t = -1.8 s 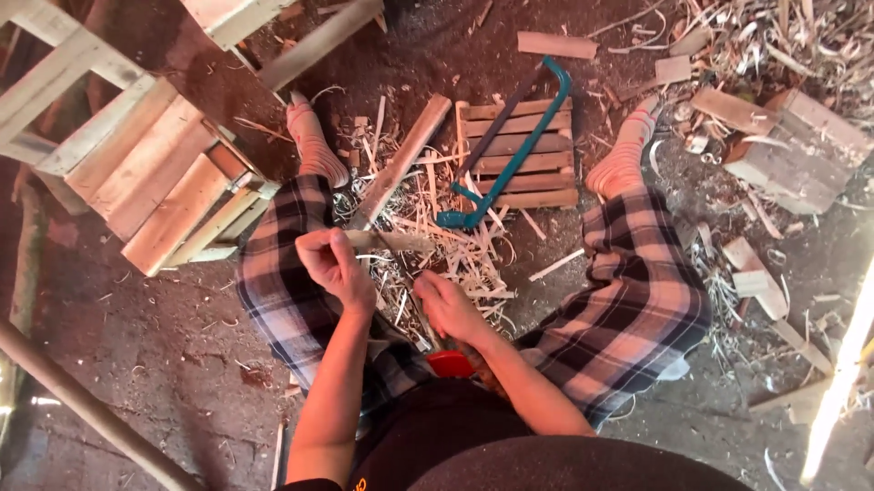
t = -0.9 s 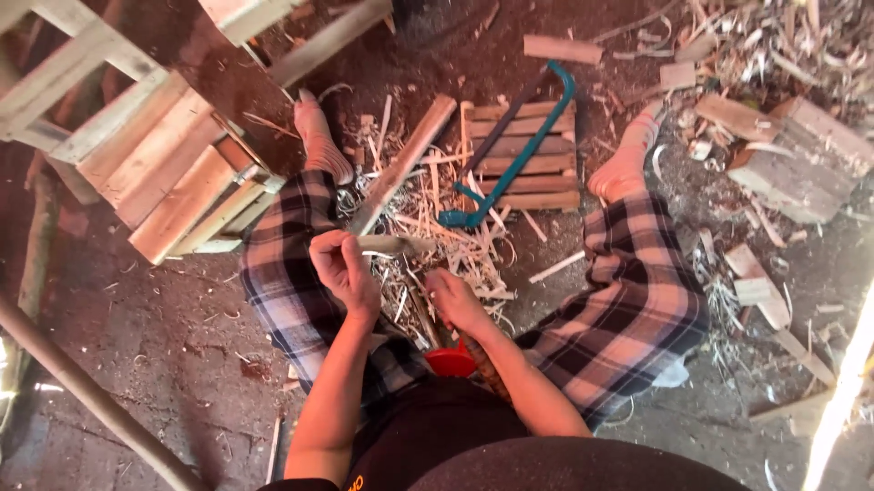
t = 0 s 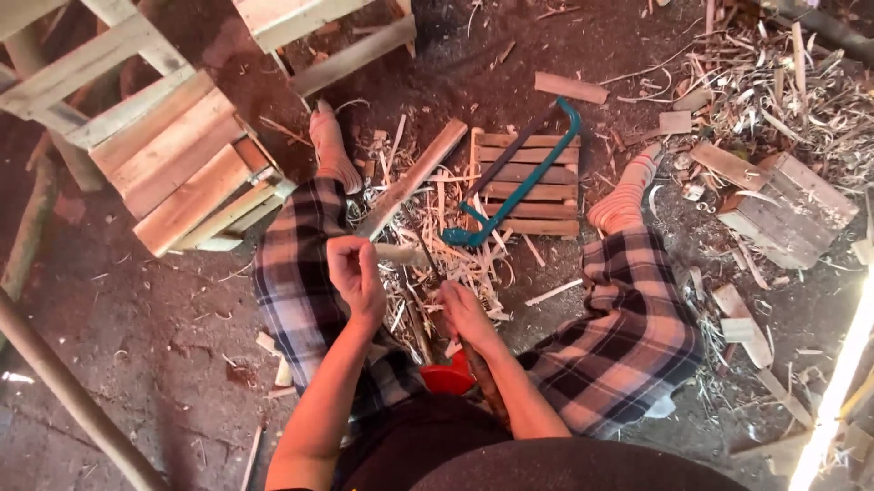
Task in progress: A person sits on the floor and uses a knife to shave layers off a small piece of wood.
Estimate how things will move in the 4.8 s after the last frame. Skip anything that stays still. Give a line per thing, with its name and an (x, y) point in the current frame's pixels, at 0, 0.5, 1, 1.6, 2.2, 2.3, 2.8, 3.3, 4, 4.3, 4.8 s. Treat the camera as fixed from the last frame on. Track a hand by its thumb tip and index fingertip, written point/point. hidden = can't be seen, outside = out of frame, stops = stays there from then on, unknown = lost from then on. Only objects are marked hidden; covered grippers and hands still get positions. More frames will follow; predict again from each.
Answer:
small pale wood piece: (393, 254) (386, 251) (386, 255) (412, 250) (415, 252) (416, 250) (420, 249) (414, 251) stops
long knife with wooden handle: (444, 286) (433, 284) (420, 288) (469, 292) (478, 289) (477, 289) (465, 294) (446, 292) (425, 289) (443, 289) (426, 288)
left hand: (378, 242)/(377, 246) (366, 245)/(366, 248) (365, 244)/(365, 249) (363, 228)/(391, 236) (379, 236)/(385, 229) (405, 240)/(394, 225) (395, 248)/(388, 231) (386, 249)/(366, 239) (372, 243)/(363, 234) (368, 236)/(360, 230) (373, 245)/(365, 236)
right hand: (449, 285)/(439, 303) (442, 284)/(431, 306) (427, 286)/(421, 308) (469, 286)/(462, 299) (486, 282)/(473, 302) (485, 281)/(472, 301) (466, 287)/(454, 307) (454, 290)/(443, 307) (433, 292)/(426, 312) (445, 290)/(442, 294) (438, 291)/(429, 312)

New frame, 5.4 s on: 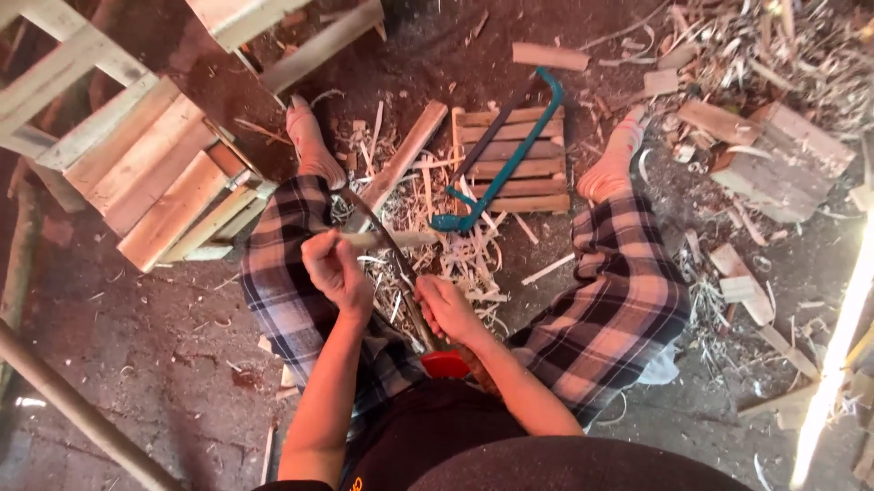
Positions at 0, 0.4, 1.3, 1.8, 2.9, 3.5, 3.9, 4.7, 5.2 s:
long knife with wooden handle: (411, 277) (416, 276) (444, 278) (429, 271) (443, 279) (417, 288) (435, 288) (426, 285) (416, 288)
right hand: (425, 279)/(418, 301) (424, 280)/(421, 302) (444, 280)/(439, 296) (437, 272)/(429, 295) (444, 281)/(439, 297) (420, 294)/(418, 314) (436, 279)/(430, 295) (435, 289)/(425, 304) (425, 291)/(419, 309)

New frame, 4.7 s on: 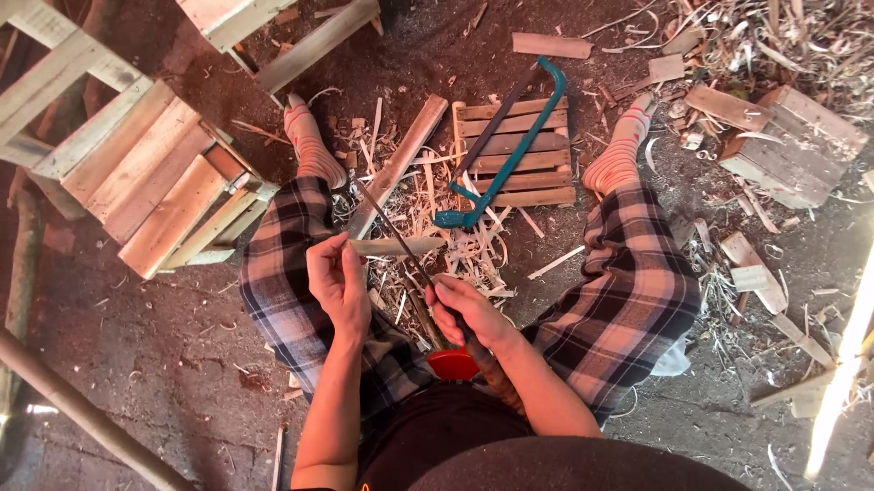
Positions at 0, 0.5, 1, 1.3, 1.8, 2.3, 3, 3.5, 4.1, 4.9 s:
left hand: (347, 249)/(345, 236) (350, 239)/(344, 224) (341, 240)/(338, 225) (341, 237)/(336, 222) (342, 240)/(337, 223) (345, 243)/(339, 225) (348, 246)/(342, 228) (345, 241)/(337, 220) stops

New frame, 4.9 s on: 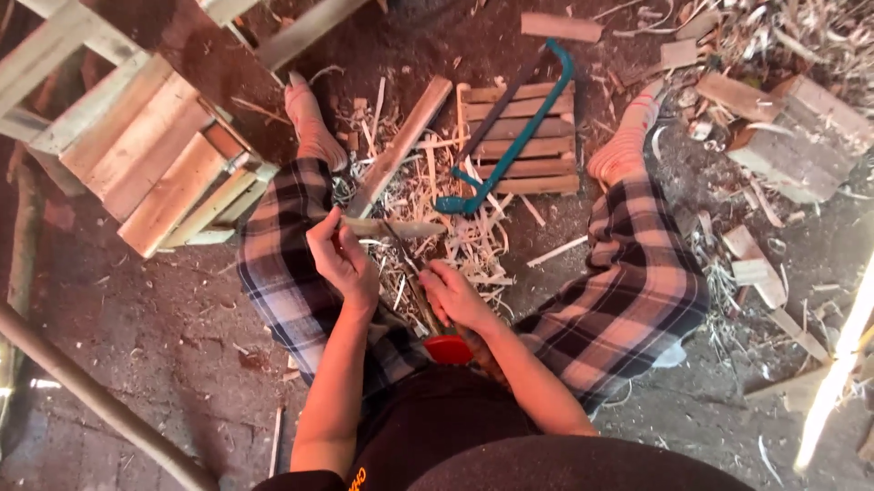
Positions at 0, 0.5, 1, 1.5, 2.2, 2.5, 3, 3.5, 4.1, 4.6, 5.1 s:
long knife with wooden handle: (419, 271) (424, 267) (416, 275) (447, 272) (418, 272) (413, 271) (414, 269) (415, 274) (422, 270) (424, 271) (418, 266)
left hand: (344, 230)/(336, 209) (343, 225)/(335, 205) (340, 229)/(329, 210) (335, 230)/(322, 211) (346, 236)/(335, 223) (345, 233)/(334, 221) (347, 232)/(331, 219) (347, 231)/(333, 218) (348, 231)/(333, 219) (344, 236)/(326, 224) (334, 233)/(312, 221)
right hand: (425, 271)/(423, 286) (429, 270)/(425, 281) (423, 281)/(421, 293) (446, 268)/(445, 280) (425, 275)/(422, 290) (421, 274)/(418, 290) (418, 278)/(417, 292) (418, 282)/(417, 290) (425, 276)/(425, 287) stops

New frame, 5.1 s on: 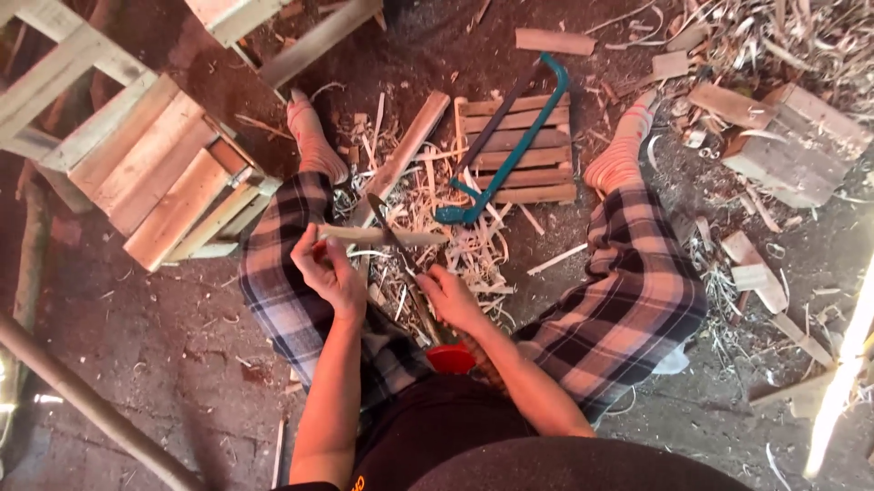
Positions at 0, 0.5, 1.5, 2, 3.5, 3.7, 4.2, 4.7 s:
long knife with wooden handle: (417, 273) (415, 274) (416, 279) (412, 280) (416, 277) (424, 283) (434, 278) (429, 274)
left hand: (332, 242)/(310, 230) (335, 239)/(311, 228) (336, 239)/(329, 231) (333, 239)/(327, 230) (338, 240)/(330, 230) (348, 243)/(338, 231) (375, 240)/(362, 230) (374, 239)/(361, 228)
right hand: (420, 278)/(424, 288) (414, 283)/(418, 290) (416, 289)/(415, 301) (417, 288)/(418, 301) (420, 281)/(423, 291) (423, 285)/(430, 295) (442, 276)/(434, 297) (429, 283)/(434, 285)

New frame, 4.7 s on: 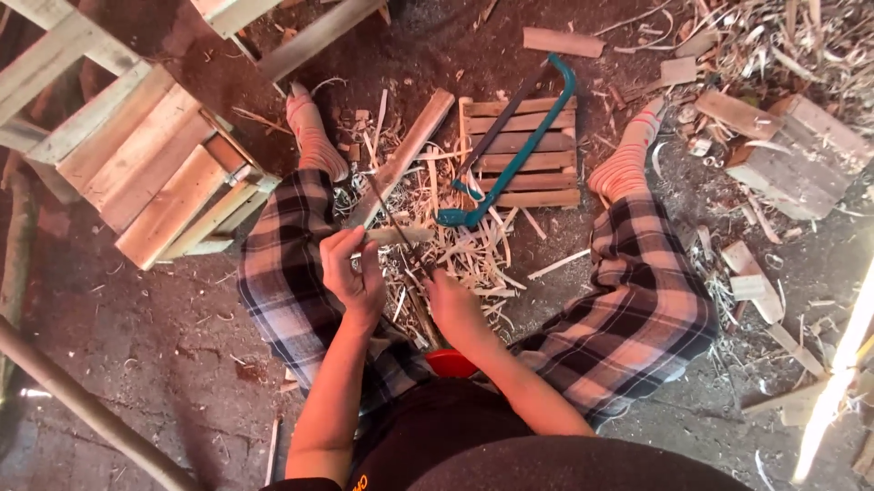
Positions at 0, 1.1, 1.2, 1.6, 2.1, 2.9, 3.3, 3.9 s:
left hand: (374, 238)/(361, 227) (361, 241)/(349, 228) (347, 242)/(336, 227) (352, 240)/(342, 226) (352, 237)/(338, 224) (340, 236)/(334, 220) (347, 238)/(342, 221) (357, 239)/(351, 228)
right hand: (428, 283)/(432, 284) (415, 278)/(423, 269) (411, 275)/(415, 279) (418, 283)/(424, 279) (418, 283)/(422, 282) (435, 276)/(442, 271) (433, 281)/(437, 276) (414, 283)/(419, 285)

